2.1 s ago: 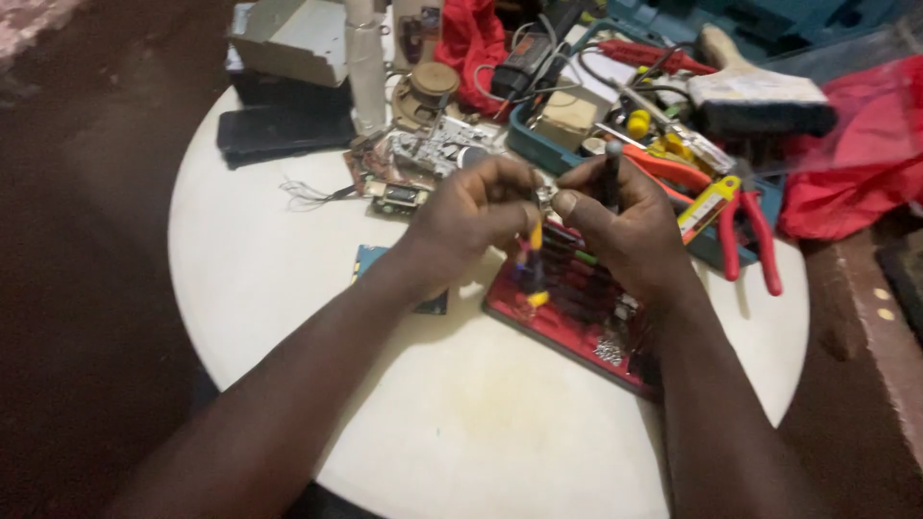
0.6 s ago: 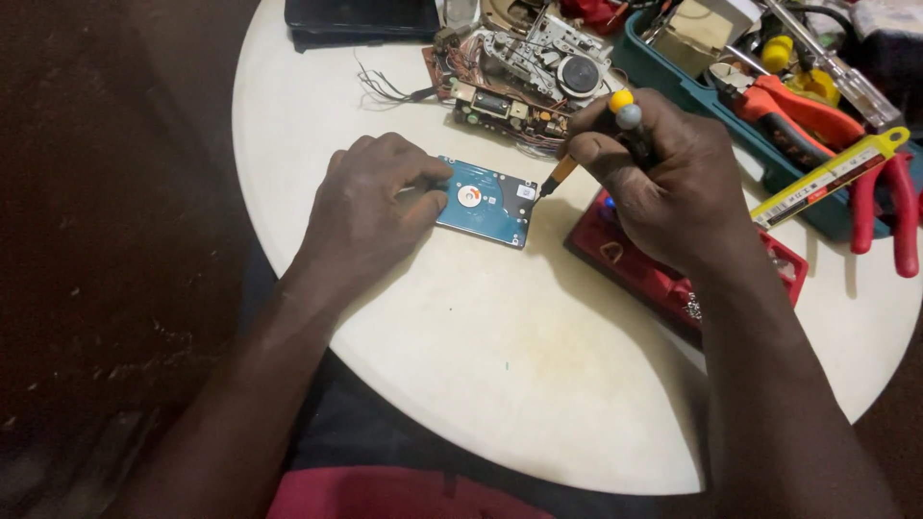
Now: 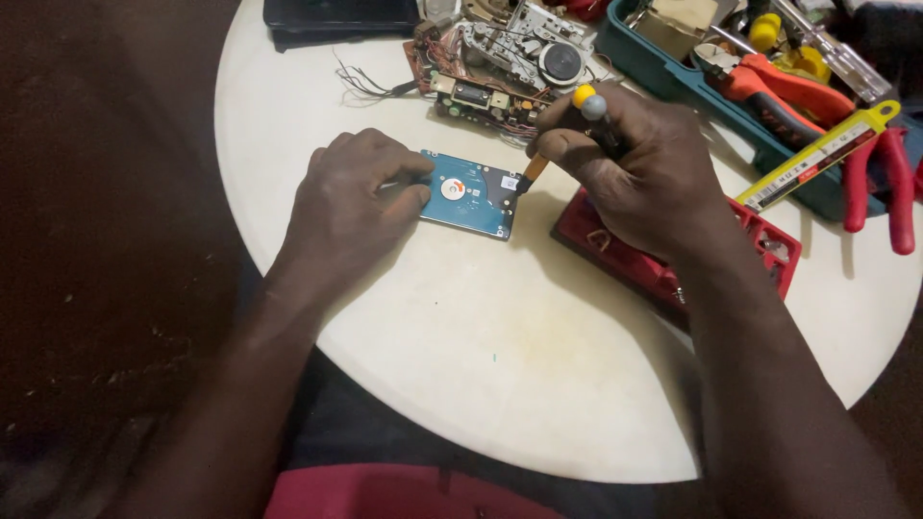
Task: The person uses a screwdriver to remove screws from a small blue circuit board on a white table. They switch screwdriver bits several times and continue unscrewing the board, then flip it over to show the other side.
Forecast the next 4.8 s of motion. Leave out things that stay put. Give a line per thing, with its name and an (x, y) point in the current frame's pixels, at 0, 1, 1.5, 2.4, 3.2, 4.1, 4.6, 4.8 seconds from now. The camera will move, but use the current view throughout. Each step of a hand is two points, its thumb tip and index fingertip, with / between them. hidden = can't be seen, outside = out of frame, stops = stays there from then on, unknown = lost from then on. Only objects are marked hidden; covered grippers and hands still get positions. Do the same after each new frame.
black screwdriver with orange band and yellow cap: (547, 150) (536, 156) (534, 160) (532, 154) (475, 160) (424, 181) (404, 222) (393, 227)
black screwdriver with grey band and cap: (609, 138) (588, 138) (586, 134) (574, 144) (601, 122) (440, 173) (423, 210) (411, 218)
left hand: (419, 188)/(436, 173) (424, 188)/(438, 172) (424, 189)/(438, 171) (424, 188)/(438, 172) (461, 200)/(464, 151) (385, 176)/(335, 89) (362, 157)/(372, 117) (368, 165)/(379, 131)
right hand: (546, 140)/(542, 132) (524, 153)/(552, 143) (521, 142)/(553, 140) (528, 147)/(528, 138) (550, 106)/(547, 152) (456, 201)/(448, 130) (426, 231)/(408, 243) (411, 241)/(393, 279)

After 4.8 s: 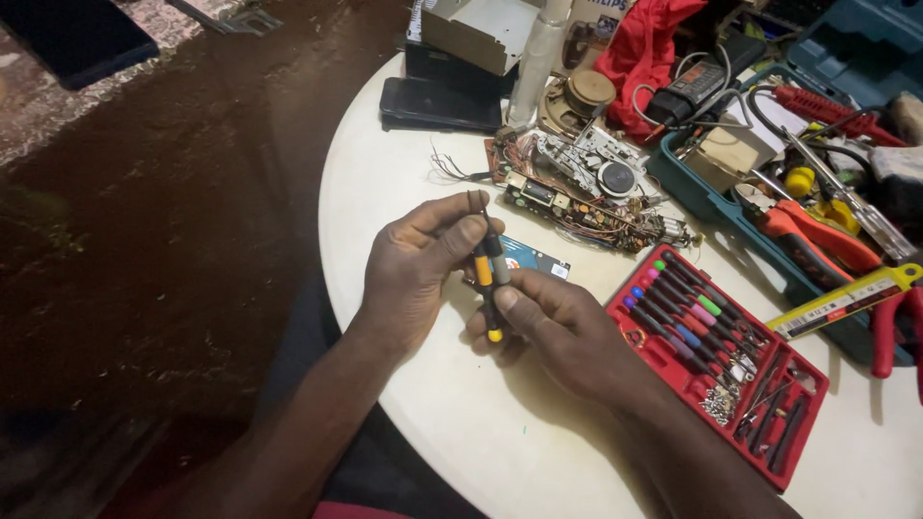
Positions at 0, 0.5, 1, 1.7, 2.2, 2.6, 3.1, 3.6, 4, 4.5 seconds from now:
black screwdriver with orange band and yellow cap: (485, 278) (486, 286) (481, 290) (483, 293) (487, 291) (488, 291) (462, 291) stops
black screwdriver with grey band and cap: (500, 274) (499, 284) (494, 290) (496, 291) (500, 289) (503, 292) (476, 289) (483, 284) (475, 287) (482, 293)
left hand: (479, 226)/(487, 201) (493, 235)/(492, 213) (492, 236)/(484, 222) (495, 239)/(492, 220) (493, 240)/(478, 211) (494, 240)/(483, 215) (457, 233)/(464, 201) (459, 230)/(460, 214) (454, 230)/(456, 214) (464, 234)/(467, 219)
right hand: (499, 292)/(473, 321) (500, 302)/(463, 320) (500, 304)/(473, 316) (502, 298)/(474, 318) (501, 299)/(477, 326) (499, 308)/(488, 322) (472, 314)/(475, 313) (489, 315)/(489, 307) (677, 313)/(671, 310) (686, 360)/(695, 353)

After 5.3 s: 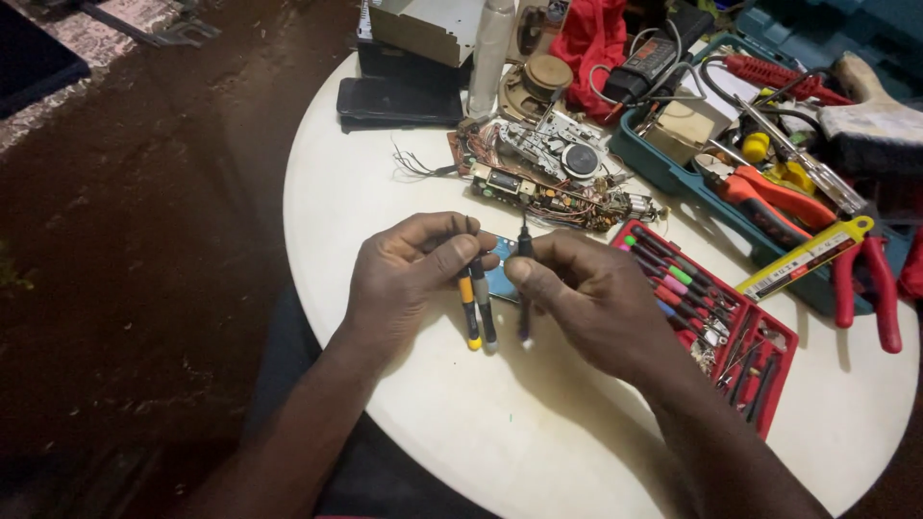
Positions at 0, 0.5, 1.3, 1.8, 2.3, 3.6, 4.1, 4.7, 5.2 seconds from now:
black screwdriver with orange band and yellow cap: (467, 297) (473, 304) (450, 299) (448, 298) (449, 300) (444, 297) (444, 295) (462, 302) (465, 304)
black screwdriver with grey band and cap: (482, 297) (486, 305) (463, 302) (461, 300) (463, 302) (457, 298) (457, 297) (476, 304) (479, 305)
black screwdriver with purple cap: (525, 285) (507, 298) (684, 239) (689, 283) (639, 325) (656, 348) stops
black screwdriver with blue band and cap: (668, 310) (668, 310) (668, 310) (668, 310) (668, 310) (668, 310) (643, 295) (593, 217) (519, 299)
left hand: (471, 246)/(475, 228) (484, 251)/(491, 237) (449, 246)/(458, 233) (446, 245)/(456, 228) (447, 247)/(457, 231) (442, 241)/(449, 228) (443, 240)/(448, 227) (464, 246)/(472, 234) (471, 247)/(478, 235)
right hand: (513, 269)/(505, 279) (487, 307)/(495, 298) (677, 238)/(669, 200) (699, 252)/(726, 243) (669, 355)/(692, 357) (725, 395)/(694, 335) (660, 329)/(650, 303) (624, 251)/(585, 252) (493, 282)/(492, 295)

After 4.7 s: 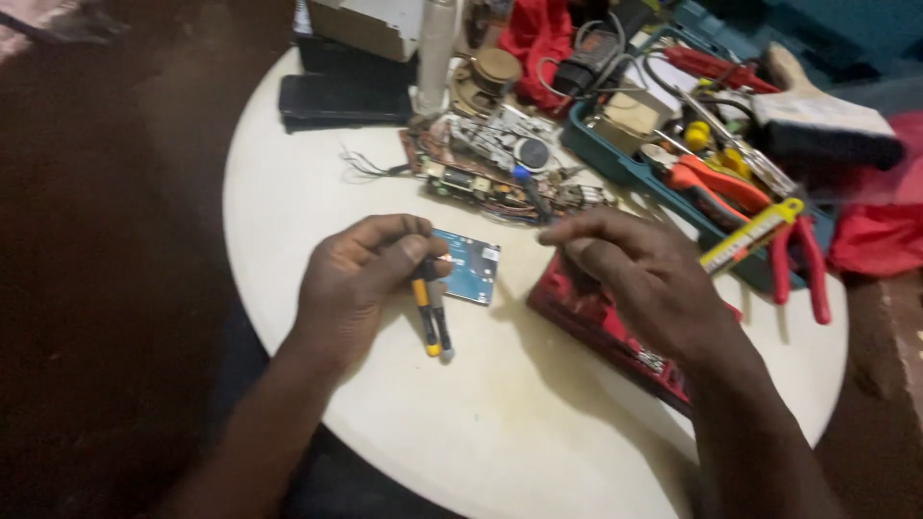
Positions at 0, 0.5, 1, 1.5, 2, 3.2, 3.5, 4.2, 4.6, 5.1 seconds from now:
black screwdriver with orange band and yellow cap: (423, 301) (425, 303) (429, 304) (428, 303) (401, 301) (368, 309) (384, 327) hidden hidden (385, 342)
black screwdriver with grey band and cap: (437, 303) (440, 304) (443, 308) (441, 307) (401, 295) (360, 306) (376, 323) (390, 332) stops
black screwdriver with blue band and cap: (545, 209) (477, 296) (472, 295) (473, 295) (475, 279) (472, 254) (514, 223) (510, 230) stops
left hand: (420, 245)/(429, 231) (428, 245)/(436, 232) (435, 247)/(445, 238) (432, 246)/(445, 238) (408, 233)/(424, 225) (391, 223)/(389, 221) (427, 249)/(428, 256) (425, 250)/(456, 264) stops
right hand: (578, 241)/(542, 244) (451, 280)/(452, 293) (446, 300)/(458, 287) (443, 306)/(465, 288) (449, 292)/(475, 274) (478, 282)/(474, 243) (545, 215)/(531, 201) (509, 219)/(506, 219) stops

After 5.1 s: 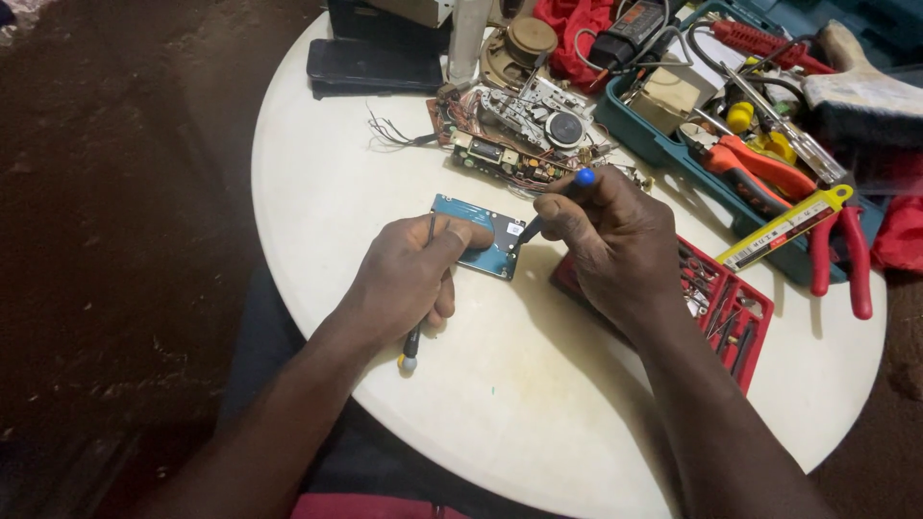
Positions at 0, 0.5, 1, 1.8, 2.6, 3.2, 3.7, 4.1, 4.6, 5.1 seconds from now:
black screwdriver with grey band and cap: (420, 310) (419, 309) (420, 308) (417, 306) (405, 306) (406, 305) (406, 302) (408, 307) (415, 309) (408, 295)
black screwdriver with blue band and cap: (545, 215) (552, 211) (552, 209) (542, 210) (629, 274) (608, 287) (596, 277) stops
black screwdriver with red band and cap: (663, 276) (663, 276) (663, 276) (663, 276) (663, 276) (663, 276) (627, 249) (630, 233) (591, 168) (565, 189)
left hand: (458, 229)/(490, 245) (460, 229)/(489, 243) (460, 225)/(490, 243) (458, 224)/(490, 237) (450, 223)/(481, 237) (453, 221)/(481, 237) (452, 220)/(483, 237) (451, 231)/(480, 240) (462, 225)/(482, 253) (458, 219)/(475, 208)
right hand: (544, 203)/(546, 201) (558, 196)/(548, 192) (562, 197)/(549, 171) (519, 203)/(567, 201) (615, 289)/(623, 282) (615, 295)/(603, 286) (591, 244)/(628, 246) (594, 236)/(617, 239) (627, 165)/(642, 149) (611, 181)/(605, 188)

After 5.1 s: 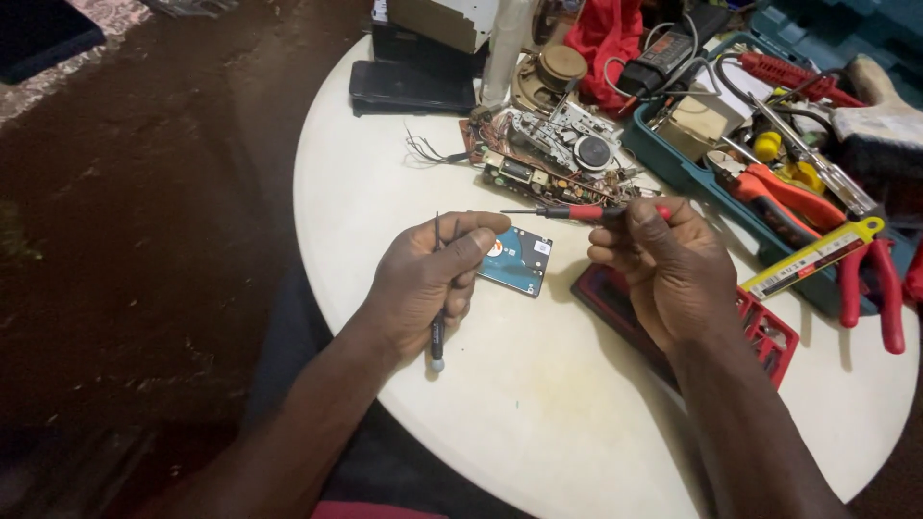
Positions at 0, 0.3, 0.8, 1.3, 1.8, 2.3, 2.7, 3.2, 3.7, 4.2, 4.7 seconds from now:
black screwdriver with red band and cap: (594, 213) (594, 215) (582, 222) (578, 228) (614, 222) (571, 249) (565, 251) (545, 246) stops
left hand: (489, 237)/(504, 227) (483, 231)/(496, 221) (489, 234)/(486, 240) (478, 228)/(485, 233) (463, 227)/(490, 226) (479, 239)/(504, 243) (478, 242)/(506, 245) (477, 242)/(506, 247) (478, 244)/(507, 249) (478, 229)/(504, 251) (464, 217)/(494, 234)
right hand: (638, 206)/(631, 213) (636, 209)/(630, 217) (622, 222)/(628, 209) (606, 226)/(597, 224) (643, 220)/(643, 208) (575, 235)/(574, 235) (566, 240)/(569, 237) (532, 244)/(542, 237) (550, 243)/(544, 188) (560, 229)/(538, 173) (564, 228)/(549, 173)

